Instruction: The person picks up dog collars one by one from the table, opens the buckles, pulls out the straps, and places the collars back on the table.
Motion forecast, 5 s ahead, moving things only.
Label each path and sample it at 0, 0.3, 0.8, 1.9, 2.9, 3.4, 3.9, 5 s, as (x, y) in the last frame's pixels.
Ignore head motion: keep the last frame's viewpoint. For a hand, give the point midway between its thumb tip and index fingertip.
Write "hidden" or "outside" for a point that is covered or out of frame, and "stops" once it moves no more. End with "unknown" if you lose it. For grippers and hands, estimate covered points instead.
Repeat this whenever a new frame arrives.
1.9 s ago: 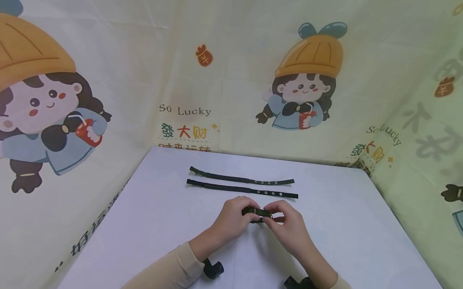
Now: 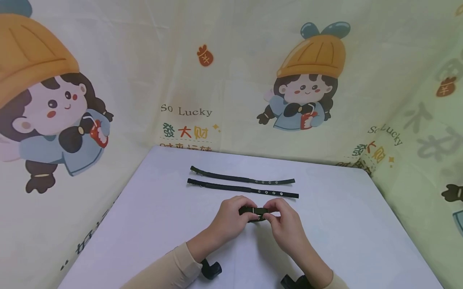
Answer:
right hand: (265, 215) (264, 214) (266, 212) (262, 207) (268, 201) stops

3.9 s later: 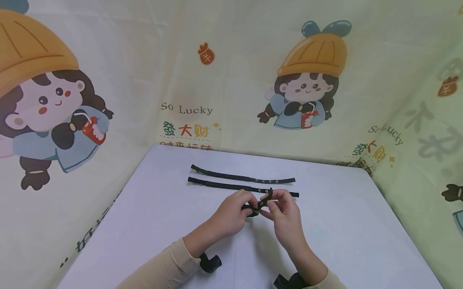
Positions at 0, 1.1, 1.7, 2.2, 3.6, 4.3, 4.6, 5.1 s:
dark green dog collar with metal eyelets: (254, 211) (254, 212) (254, 214) (250, 216) (246, 227) stops
left hand: (254, 212) (252, 214) (253, 211) (251, 206) (250, 202) (246, 199) stops
right hand: (268, 200) (267, 202) (260, 202) (255, 204) (252, 208) (257, 206) stops

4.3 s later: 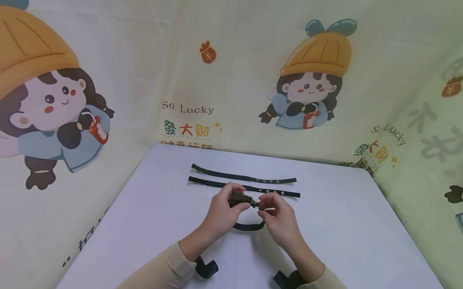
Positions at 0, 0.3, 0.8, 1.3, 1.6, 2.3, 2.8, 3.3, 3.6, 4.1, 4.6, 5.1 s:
dark green dog collar with metal eyelets: (248, 227) (248, 227) (248, 228) (250, 233) (251, 231) (252, 232) (250, 236) (250, 237) (248, 232) (244, 224) (241, 218) (244, 209)
left hand: (248, 200) (247, 199) (247, 198) (252, 202) (255, 205) (252, 207) (248, 203) (246, 200) (241, 199) (225, 194) (207, 187) (190, 186)
right hand: (259, 207) (260, 207) (261, 208) (256, 206) (253, 207) (256, 208) (258, 206) (261, 205) (265, 203) (275, 199) (286, 198) (294, 199)

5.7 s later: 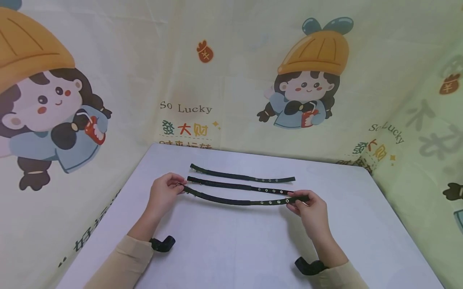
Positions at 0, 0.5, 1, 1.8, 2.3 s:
left hand: (182, 185) (183, 187) (184, 187) (175, 180) (163, 174)
right hand: (296, 199) (294, 200) (293, 200) (304, 199) (314, 197)

